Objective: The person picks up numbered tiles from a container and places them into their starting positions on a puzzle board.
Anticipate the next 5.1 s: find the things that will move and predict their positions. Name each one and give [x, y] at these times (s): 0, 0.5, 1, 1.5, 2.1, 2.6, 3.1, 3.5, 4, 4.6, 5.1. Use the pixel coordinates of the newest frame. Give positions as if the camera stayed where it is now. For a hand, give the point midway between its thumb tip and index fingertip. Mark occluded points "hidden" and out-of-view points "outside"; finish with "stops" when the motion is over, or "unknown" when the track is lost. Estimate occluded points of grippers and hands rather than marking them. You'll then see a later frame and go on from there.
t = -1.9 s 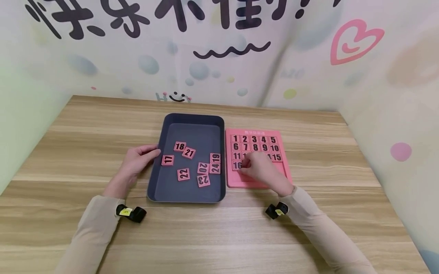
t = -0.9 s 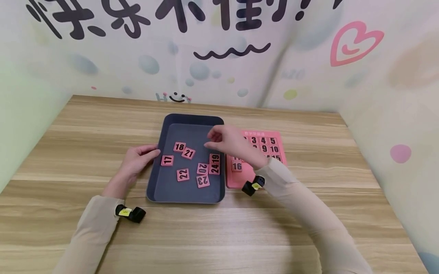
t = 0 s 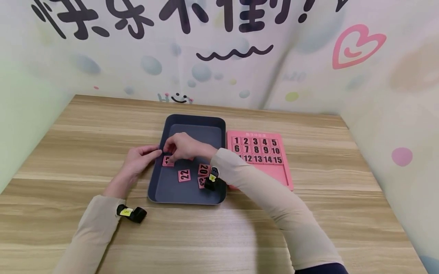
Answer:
pink number tile 17: [168, 161] [168, 161] [180, 150] [229, 150] [255, 166] [250, 168] stops
right hand: [166, 156] [166, 161] [178, 150] [226, 151] [250, 168] [250, 173] [252, 171] [249, 163] [202, 139] [179, 143] [179, 146]

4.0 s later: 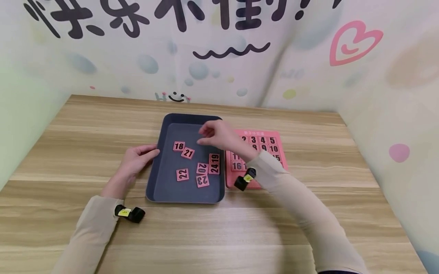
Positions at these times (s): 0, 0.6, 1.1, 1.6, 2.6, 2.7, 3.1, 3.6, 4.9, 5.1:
pink number tile 18: [179, 146] [178, 146] [178, 145] [198, 130] [259, 166] [259, 167] [258, 166] [258, 166] hidden hidden
right hand: [199, 139] [176, 142] [176, 145] [195, 132] [257, 168] [257, 169] [258, 168] [253, 160] [209, 156] [206, 155]

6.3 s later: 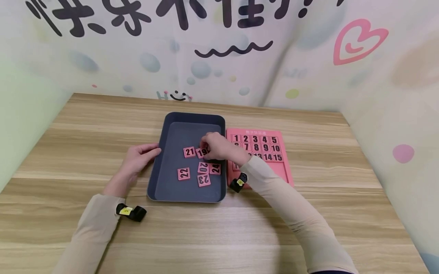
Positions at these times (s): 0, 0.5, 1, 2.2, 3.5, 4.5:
pink number tile 19: [202, 151] [233, 149] [271, 166] hidden [270, 165] [270, 165]
pink number tile 20: [204, 167] [204, 167] [204, 167] [204, 167] [216, 160] [272, 163]
right hand: [201, 152] [234, 152] [270, 169] [231, 155] [214, 161] [270, 165]

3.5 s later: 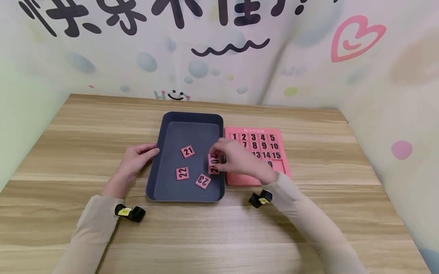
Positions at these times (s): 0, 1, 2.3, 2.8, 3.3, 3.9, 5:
pink number tile 20: [214, 159] [270, 162] [282, 164] stops
right hand: [212, 161] [268, 164] [279, 165] [278, 166] [268, 156] [219, 146] [184, 137]

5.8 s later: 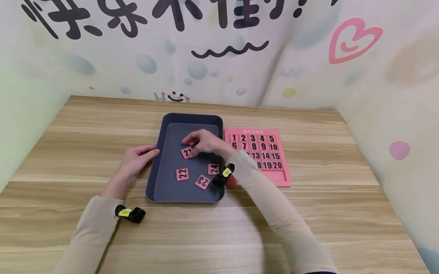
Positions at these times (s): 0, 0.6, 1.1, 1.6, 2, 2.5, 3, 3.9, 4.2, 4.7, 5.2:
pink number tile 21: [187, 152] [186, 151] [186, 147] [195, 140] [222, 150] [236, 172] stops
right hand: [185, 149] [184, 151] [184, 148] [193, 142] [220, 151] [234, 173] [235, 175] [218, 161] [203, 162] [186, 169] [180, 174]

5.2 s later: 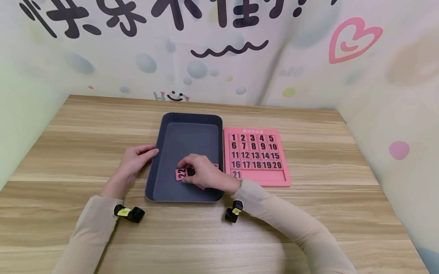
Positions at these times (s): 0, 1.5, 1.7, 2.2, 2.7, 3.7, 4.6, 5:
pink number tile 22: [181, 174] [212, 161] [219, 162] [245, 165] [248, 165] [246, 172] stops
right hand: [179, 174] [210, 163] [218, 162] [242, 167] [245, 166] [247, 173] [250, 177] [250, 177]

